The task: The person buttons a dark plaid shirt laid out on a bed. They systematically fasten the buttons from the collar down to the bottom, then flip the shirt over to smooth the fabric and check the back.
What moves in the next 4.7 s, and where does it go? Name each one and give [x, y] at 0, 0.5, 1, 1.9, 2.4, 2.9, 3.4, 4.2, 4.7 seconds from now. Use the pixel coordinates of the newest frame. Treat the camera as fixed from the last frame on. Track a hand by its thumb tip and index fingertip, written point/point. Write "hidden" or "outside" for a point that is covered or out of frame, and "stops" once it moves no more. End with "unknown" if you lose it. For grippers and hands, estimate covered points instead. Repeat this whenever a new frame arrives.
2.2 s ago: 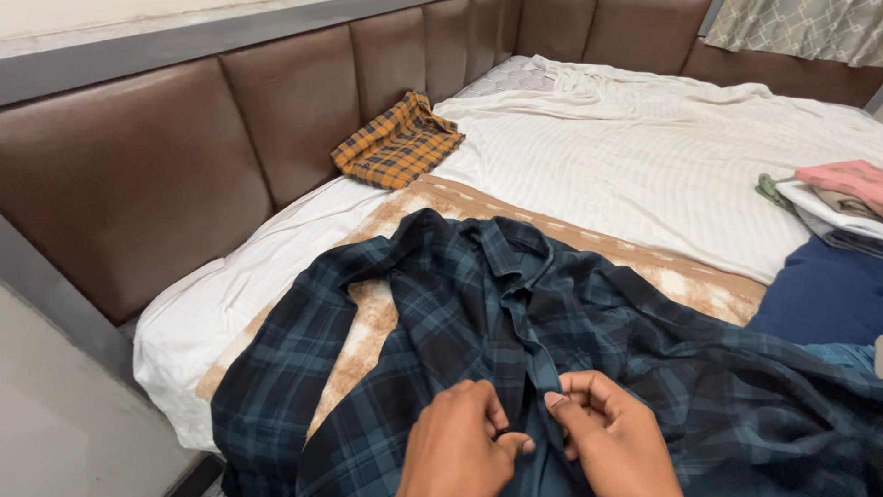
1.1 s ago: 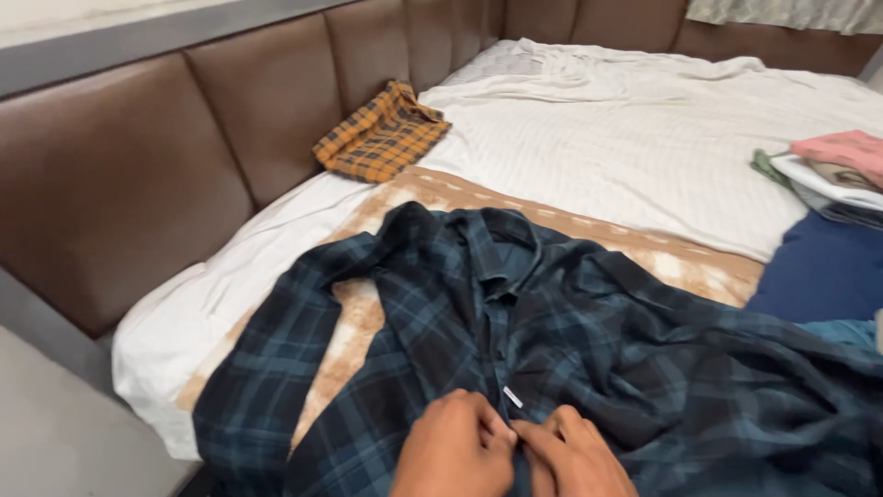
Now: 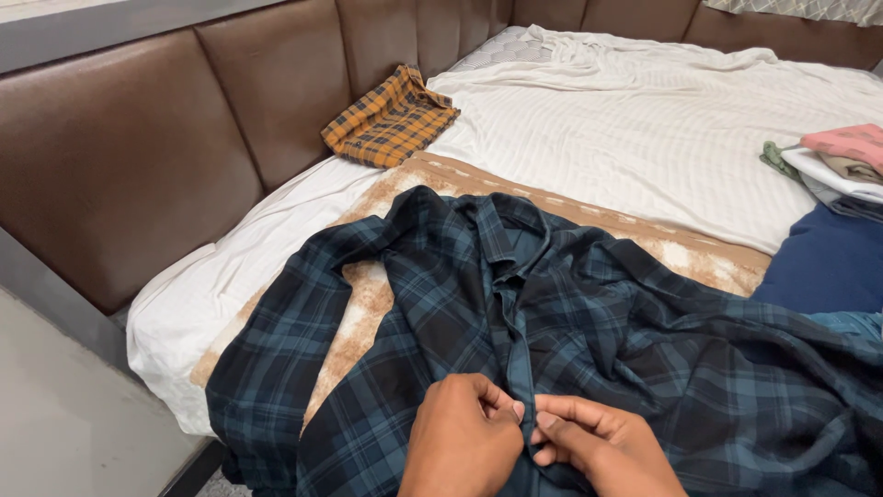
dark blue plaid shirt: [519, 377] [510, 372] [509, 368] [507, 366] [509, 365] [512, 362] [527, 366] [507, 270] [497, 278]
left hand: [515, 407]/[508, 419] [513, 407]/[499, 418] [511, 400]/[499, 418] [502, 392]/[497, 416] [515, 381]/[500, 418] [517, 381]/[507, 385] [498, 310]/[494, 279] [475, 154]/[465, 155] [452, 373]/[448, 339]
right hand: [546, 415]/[531, 407] [517, 420]/[521, 399] [526, 416]/[540, 374] [516, 414]/[525, 391] [522, 414]/[530, 405] [522, 404]/[530, 381] [556, 324]/[547, 304] [532, 298]/[522, 273] [531, 368]/[520, 314]

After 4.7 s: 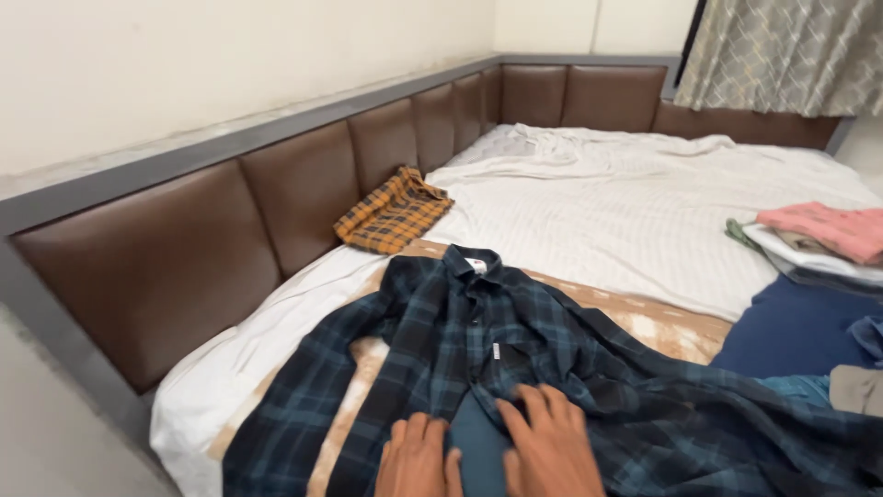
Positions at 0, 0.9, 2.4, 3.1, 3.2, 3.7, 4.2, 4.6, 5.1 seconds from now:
dark blue plaid shirt: [483, 367] [475, 383] [489, 400] [489, 396] [489, 399] [492, 408] stops
left hand: [444, 456]/[441, 424] [435, 444]/[432, 434] [490, 470]/[472, 440] [489, 460]/[478, 469] [488, 483]/[477, 491] [491, 496]/[490, 487] [484, 492]/[469, 494] [478, 487]/[471, 496] [481, 485]/outside
right hand: [514, 452]/[502, 400] [520, 460]/[518, 423] [520, 459]/[524, 432] [517, 482]/[517, 457] [514, 490]/[515, 471] [519, 494]/[522, 478] outside/[518, 486] outside/[513, 491] [507, 496]/[513, 486]

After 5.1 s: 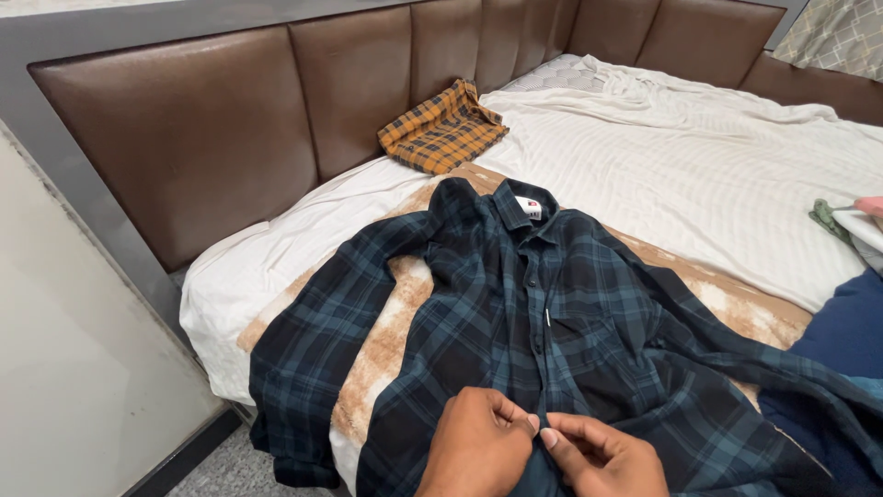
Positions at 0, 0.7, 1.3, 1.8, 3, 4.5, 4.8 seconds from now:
dark blue plaid shirt: [538, 340] [540, 336] [544, 342] [550, 343] [556, 338] [572, 320] [551, 331]
left hand: [532, 420]/[521, 432] [532, 416]/[525, 427] [538, 417]/[530, 430] [546, 424]/[535, 420] [535, 396]/[518, 411] [450, 333]/[433, 261] [521, 299]/[543, 269]
right hand: [546, 430]/[550, 421] [543, 431]/[542, 418] [545, 433]/[565, 400] [568, 435]/[572, 419] [561, 421]/[574, 421] [643, 331]/[635, 295] [560, 387]/[549, 337]

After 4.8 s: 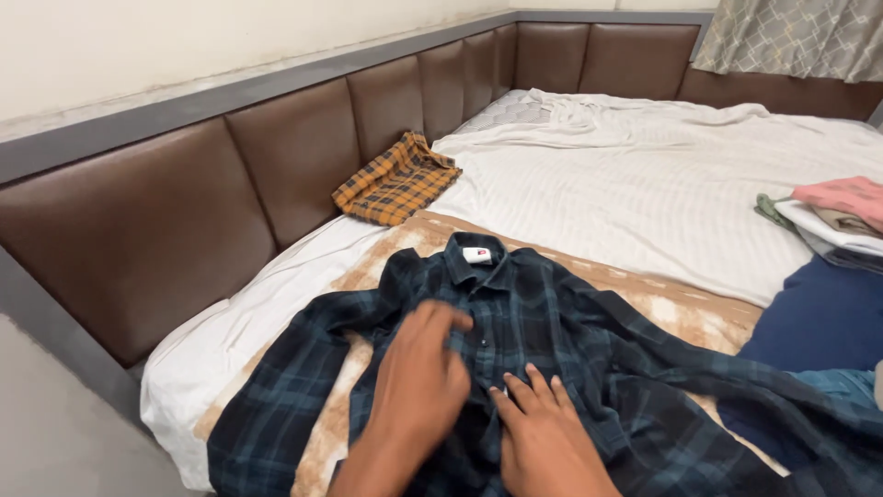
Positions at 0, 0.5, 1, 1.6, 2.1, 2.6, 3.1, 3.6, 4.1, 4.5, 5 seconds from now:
dark blue plaid shirt: [494, 380] [501, 353] [495, 349] [490, 363] [478, 366] [475, 364] [469, 359] [487, 365] [494, 371] [497, 379] [490, 375]
left hand: [444, 359]/[462, 325] [493, 226]/[496, 219] [496, 271]/[495, 262] [486, 325]/[481, 289] [462, 493]/[457, 462] [456, 443]/[430, 413] [456, 465]/[451, 449] [435, 463]/[426, 462] [474, 493]/[468, 487] [414, 472]/[411, 440] outside
right hand: [510, 437]/[493, 386] [503, 449]/[486, 371] [474, 431]/[479, 370] [484, 446]/[479, 388] [518, 477]/[488, 427] [550, 447]/[556, 406] [533, 472]/[542, 431] [550, 452]/[561, 443] outside outside outside

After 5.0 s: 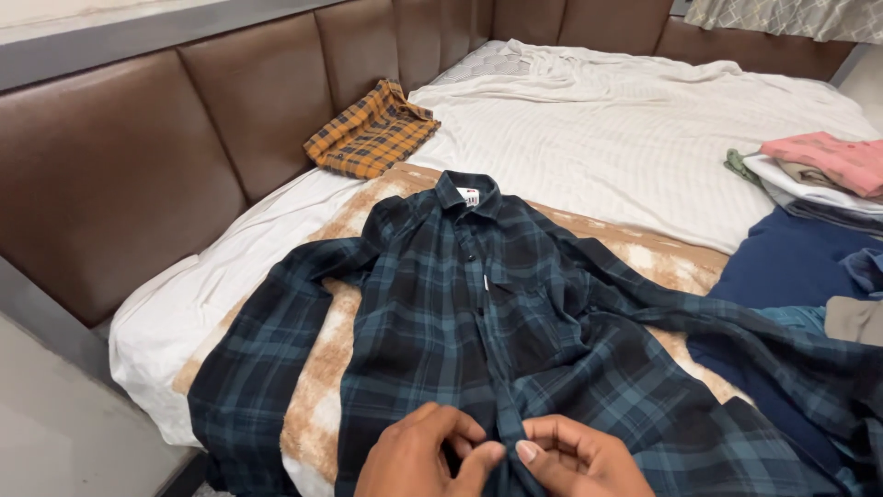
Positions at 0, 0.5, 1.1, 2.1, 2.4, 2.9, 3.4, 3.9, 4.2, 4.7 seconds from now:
left hand: [487, 453]/[467, 445] [487, 462]/[476, 443] [478, 469]/[467, 473] [491, 456]/[483, 439] [491, 457]/[477, 435] [498, 458]/[459, 407] [494, 449]/[454, 416] [496, 451]/[472, 401] [493, 438]/[464, 407] [487, 438]/[470, 408]
right hand: [526, 446]/[520, 436] [511, 442]/[514, 429] [498, 479]/[498, 446] [519, 459]/[519, 446] [518, 462]/[513, 445] [511, 467]/[510, 438] [508, 458]/[521, 409] [529, 447]/[527, 422] [512, 452]/[508, 426] [516, 438]/[513, 430]

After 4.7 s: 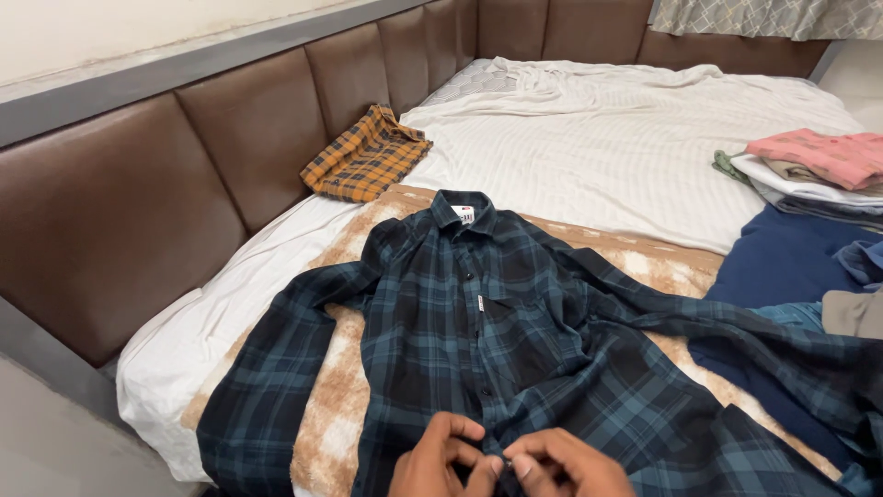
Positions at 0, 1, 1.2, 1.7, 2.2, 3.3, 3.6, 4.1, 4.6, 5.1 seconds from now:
dark blue plaid shirt: [477, 333] [474, 330] [478, 340] [491, 308] [464, 341] [464, 345] [468, 353] [474, 354] stops
left hand: [489, 458]/[470, 428] [377, 281]/[361, 258] [382, 266]/[357, 248] [302, 180]/[273, 164] [446, 411]/[428, 382] [474, 454]/[458, 420] [461, 461]/[460, 452] [471, 456]/[457, 424] [489, 457]/[478, 461] [492, 475]/[472, 458]
right hand: [518, 456]/[515, 448] [573, 304]/[562, 284] [560, 292]/[578, 255] [588, 216]/[599, 198] [552, 443]/[543, 403] [509, 455]/[515, 428] [512, 442]/[518, 425] [515, 450]/[519, 430] [530, 435]/[539, 418] [524, 478]/[528, 441]

